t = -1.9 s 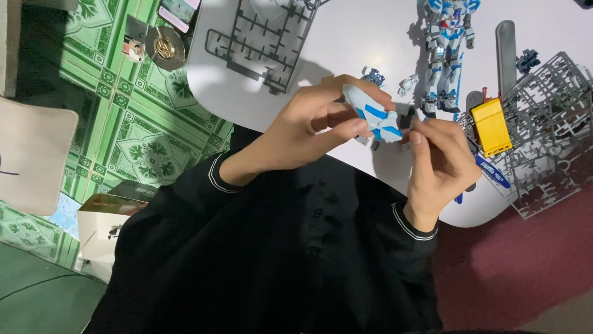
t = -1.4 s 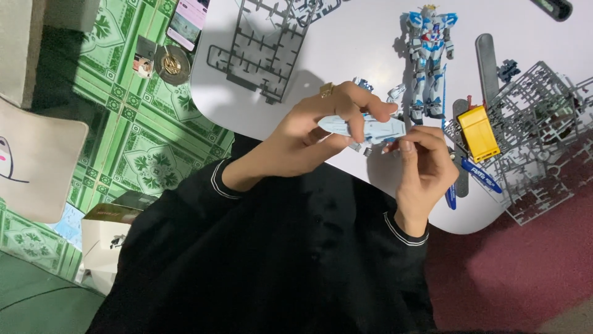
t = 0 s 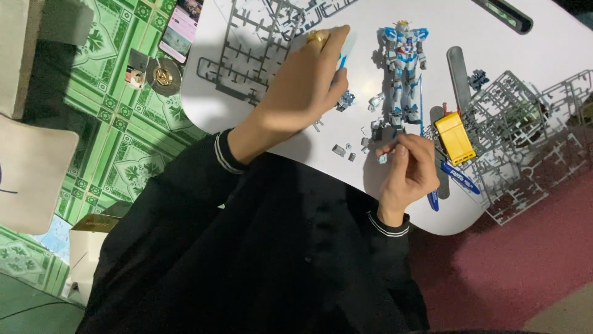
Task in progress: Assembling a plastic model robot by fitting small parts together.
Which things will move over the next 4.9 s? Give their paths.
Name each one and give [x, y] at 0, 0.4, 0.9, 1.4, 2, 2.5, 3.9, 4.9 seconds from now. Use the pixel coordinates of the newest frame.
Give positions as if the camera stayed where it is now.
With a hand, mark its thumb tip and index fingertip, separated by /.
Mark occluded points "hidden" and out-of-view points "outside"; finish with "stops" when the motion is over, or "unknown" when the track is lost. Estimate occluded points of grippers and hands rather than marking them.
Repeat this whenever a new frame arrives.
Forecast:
white and blue model shield: [342, 58] [325, 57] stops
white and blue model robot: [405, 72] [405, 72] [416, 65] [408, 80] [406, 74] [416, 94] [401, 143] [391, 144]
left hand: [344, 69]/[349, 32] [438, 62]/[399, 6] [424, 51]/[419, 25] [416, 49]/[430, 43] [393, 52]/[421, 47] [431, 89]/[434, 49] [389, 156]/[419, 95] [377, 143]/[394, 97]
right hand: [403, 144]/[398, 139] [415, 148]/[413, 142] [423, 151]/[419, 147] [444, 123]/[442, 115] [415, 108]/[410, 100] [424, 119]/[418, 112] [416, 152]/[400, 130] [392, 149]/[387, 133]

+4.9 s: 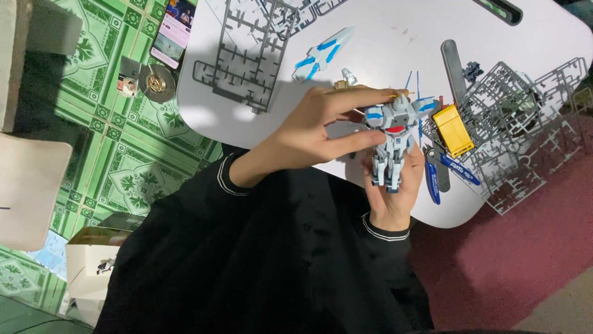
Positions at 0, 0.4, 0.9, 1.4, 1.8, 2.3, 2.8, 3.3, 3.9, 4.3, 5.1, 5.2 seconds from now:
white and blue model robot: [394, 139] [392, 139] [387, 145] [364, 131] [352, 152] [334, 153] [347, 156] [358, 167] [364, 164] [353, 160] [357, 132] [362, 117]
small blue and grey armor piece: hidden hidden hidden hidden hidden hidden [390, 143] [408, 159] [401, 148] [403, 141] [403, 116] [406, 119]
left hand: [382, 138]/[396, 92] [386, 131]/[394, 98] [388, 127]/[396, 107] [362, 120]/[373, 92] [349, 140]/[351, 117] [333, 140]/[338, 115] [344, 140]/[354, 122] [351, 147]/[362, 130] [367, 149]/[377, 131] [364, 130]/[384, 131] [358, 105]/[373, 110] [363, 88]/[375, 89]
right hand: [394, 145]/[388, 129] [397, 152]/[396, 142] [403, 149]/[398, 145] [398, 149]/[396, 146] [389, 153]/[386, 152] [388, 151]/[382, 150] [401, 156]/[395, 145] [407, 163]/[410, 150] [408, 149]/[416, 143] [401, 143]/[413, 138] [407, 118]/[407, 115] [408, 112]/[400, 107]

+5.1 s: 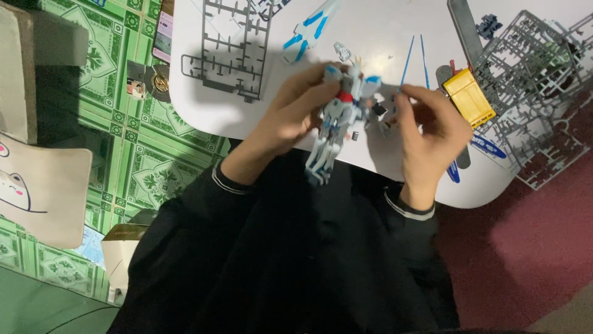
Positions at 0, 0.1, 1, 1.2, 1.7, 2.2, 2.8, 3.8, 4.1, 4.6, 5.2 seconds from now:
white and blue model robot: [340, 115] [341, 98] [388, 113] [380, 114] [359, 107] [370, 109] [365, 128] [362, 118] [361, 112] stops
small blue and grey armor piece: [397, 91] [400, 94] [435, 128] [444, 137] [433, 154] [457, 135] [465, 140] [392, 139] [381, 132] [378, 132] [374, 134]
left hand: [336, 86]/[356, 89] [338, 66]/[352, 65] [374, 83]/[392, 47] [350, 95]/[368, 55] [320, 76]/[331, 45] [330, 82]/[345, 48] [328, 111]/[345, 79] [330, 122]/[335, 91] [354, 138]/[331, 87] [357, 138]/[334, 102] [355, 140]/[334, 99]
right hand: [401, 93]/[401, 90] [402, 86]/[392, 82] [418, 120]/[421, 111] [448, 138]/[454, 130] [445, 144]/[447, 145] [469, 133]/[476, 119] [456, 142]/[481, 135] [399, 137]/[405, 131] [382, 132]/[395, 126] [380, 127]/[392, 127] [376, 132]/[384, 131]

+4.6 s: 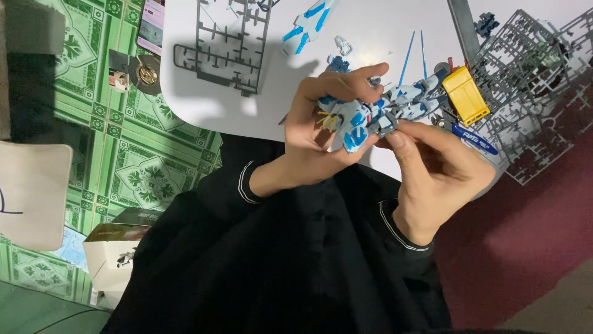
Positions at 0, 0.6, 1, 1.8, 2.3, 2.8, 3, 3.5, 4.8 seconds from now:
left hand: [373, 137]/[352, 100] [372, 139]/[351, 97] [373, 137]/[352, 96] [376, 142]/[350, 97] [372, 129]/[355, 92] [372, 121]/[356, 81] stops
right hand: [391, 126]/[403, 126] [389, 131]/[397, 130] [387, 130]/[398, 128] [384, 127]/[388, 128] [386, 120]/[388, 124] [381, 122]/[393, 117] stops

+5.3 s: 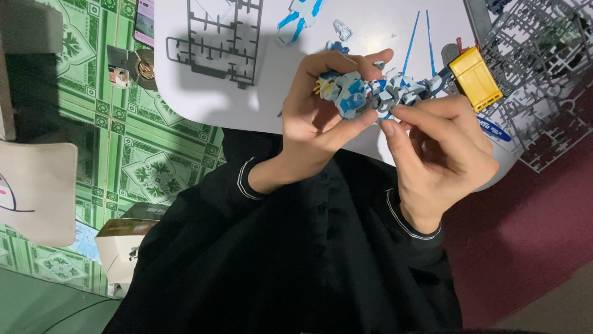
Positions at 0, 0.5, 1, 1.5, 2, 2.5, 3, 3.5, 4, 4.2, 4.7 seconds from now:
white and blue model robot: [378, 93] [378, 92] [376, 93] [376, 91] [382, 101] [412, 116] [416, 113] [410, 114] [398, 131] [399, 132] [394, 131]
small blue and grey armor piece: [386, 118] [387, 117] [385, 116] [383, 115] [458, 124] hidden hidden hidden hidden [382, 167] [366, 171]
left hand: [375, 111]/[355, 72] [374, 115]/[355, 72] [373, 115]/[352, 72] [373, 116]/[354, 70] [367, 88]/[355, 65] [371, 129]/[364, 69] [372, 103]/[379, 88] [359, 108]/[376, 79] [349, 79]/[390, 85] [347, 85]/[384, 85] [364, 115]/[366, 104]
right hand: [384, 111]/[399, 108] [385, 111]/[399, 106] [384, 111]/[398, 108] [380, 108]/[392, 106] [472, 118]/[467, 117] [510, 139]/[512, 134] [517, 135]/[512, 131] [511, 143]/[492, 167] [402, 165]/[397, 171] [394, 166]/[393, 172] [362, 163]/[373, 161]

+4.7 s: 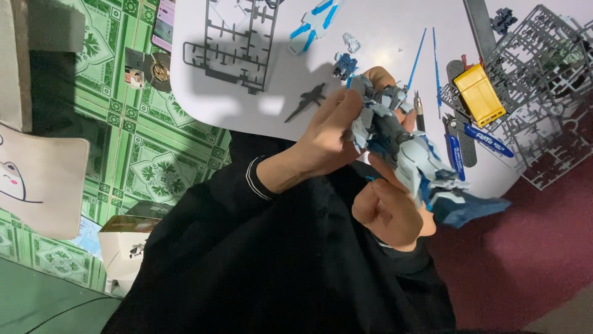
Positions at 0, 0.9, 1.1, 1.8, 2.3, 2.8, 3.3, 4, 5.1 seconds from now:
white and blue model robot: [398, 141] [399, 136] [403, 141] [369, 173] [375, 173] [390, 162] [397, 147] [415, 111] [409, 117]
left hand: [370, 124]/[373, 114] [359, 83]/[399, 105] [371, 85]/[365, 87] [374, 130]/[386, 127] [380, 118]/[382, 131] [376, 104]/[390, 123] [367, 86]/[390, 106] [365, 66]/[414, 94] [366, 81]/[394, 61]
right hand: [366, 171]/[377, 170] [385, 177]/[378, 174] [475, 199]/[478, 160] [435, 209]/[434, 211] [420, 172]/[390, 169] [424, 209]/[457, 194] [387, 182]/[383, 158] [428, 184]/[437, 188] [436, 162]/[432, 178]

